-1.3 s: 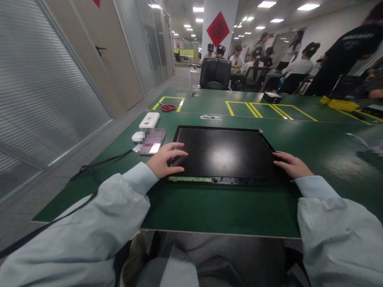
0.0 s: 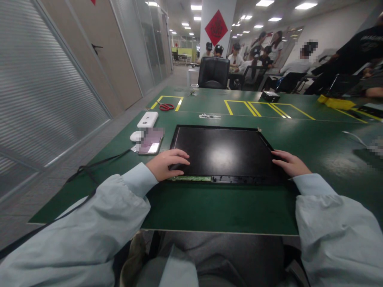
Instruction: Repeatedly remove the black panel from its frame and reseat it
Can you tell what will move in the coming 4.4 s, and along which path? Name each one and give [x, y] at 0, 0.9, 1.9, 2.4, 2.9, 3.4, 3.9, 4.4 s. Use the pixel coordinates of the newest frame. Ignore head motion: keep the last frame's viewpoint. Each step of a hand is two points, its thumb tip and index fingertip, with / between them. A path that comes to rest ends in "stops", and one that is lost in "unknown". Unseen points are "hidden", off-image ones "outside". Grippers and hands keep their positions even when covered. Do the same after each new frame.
left hand: [182, 171]/[189, 166] [172, 155]/[177, 150] [169, 156]/[175, 151] [169, 156]/[175, 147] [172, 153]/[173, 134] [173, 150]/[168, 141] [175, 150]/[170, 141] [183, 153]/[181, 148]

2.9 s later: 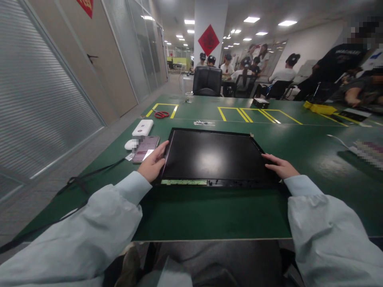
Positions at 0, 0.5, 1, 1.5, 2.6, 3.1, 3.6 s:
left hand: [167, 161]/[168, 142] [168, 158]/[164, 149] [170, 158]/[166, 149] [178, 161]/[176, 156] stops
right hand: [265, 165]/[259, 156] [263, 166]/[257, 159] [264, 165]/[258, 160] [268, 164]/[263, 161] [269, 162]/[263, 160] [288, 179]/[284, 171] [287, 175]/[283, 172]

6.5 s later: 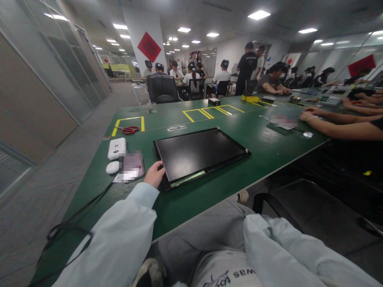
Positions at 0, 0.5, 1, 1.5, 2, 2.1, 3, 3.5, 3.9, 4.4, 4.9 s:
left hand: [172, 166]/[167, 164] [168, 170]/[166, 167] [171, 158]/[165, 164] [172, 153]/[169, 162] [169, 155]/[166, 163] [170, 154]/[166, 163] [172, 157]/[164, 164] stops

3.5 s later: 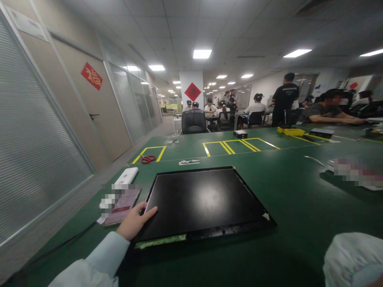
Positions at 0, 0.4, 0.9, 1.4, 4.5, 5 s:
flat black panel: [198, 198] [199, 198] [201, 195] [202, 191] hidden hidden
left hand: [159, 207]/[153, 211] [159, 207]/[152, 212] [159, 208]/[152, 212] [157, 207]/[152, 207] [148, 212]/[151, 203] [147, 213]/[150, 203]

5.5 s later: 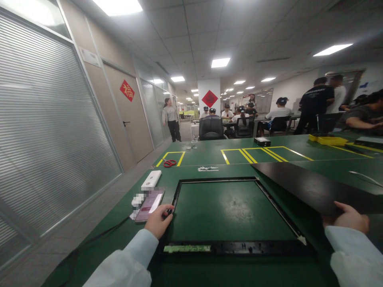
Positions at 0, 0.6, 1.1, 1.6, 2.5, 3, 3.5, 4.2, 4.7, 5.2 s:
flat black panel: hidden hidden [241, 191] [225, 202] [212, 201] [207, 201] [216, 201] [220, 202] stops
left hand: [171, 215]/[173, 210] [171, 212]/[173, 208] [166, 200]/[174, 196] [166, 204]/[172, 194] [167, 201]/[168, 195] [157, 199]/[157, 195] [169, 200]/[169, 195] [174, 204]/[175, 196] [174, 206]/[176, 195] [176, 207]/[176, 194]

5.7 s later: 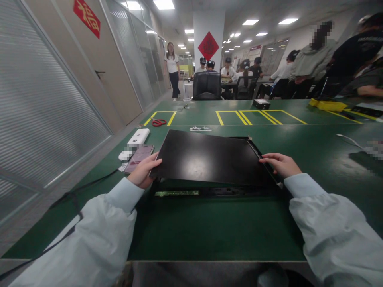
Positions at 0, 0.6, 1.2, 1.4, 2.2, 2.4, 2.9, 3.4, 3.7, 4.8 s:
left hand: [164, 162]/[169, 152] [165, 163]/[169, 154] [165, 163]/[169, 153] [165, 162]/[169, 153] [167, 162]/[169, 149] [168, 163]/[169, 149] [169, 164]/[170, 151] [168, 166]/[167, 153] [171, 170]/[168, 161] [172, 172]/[169, 159]

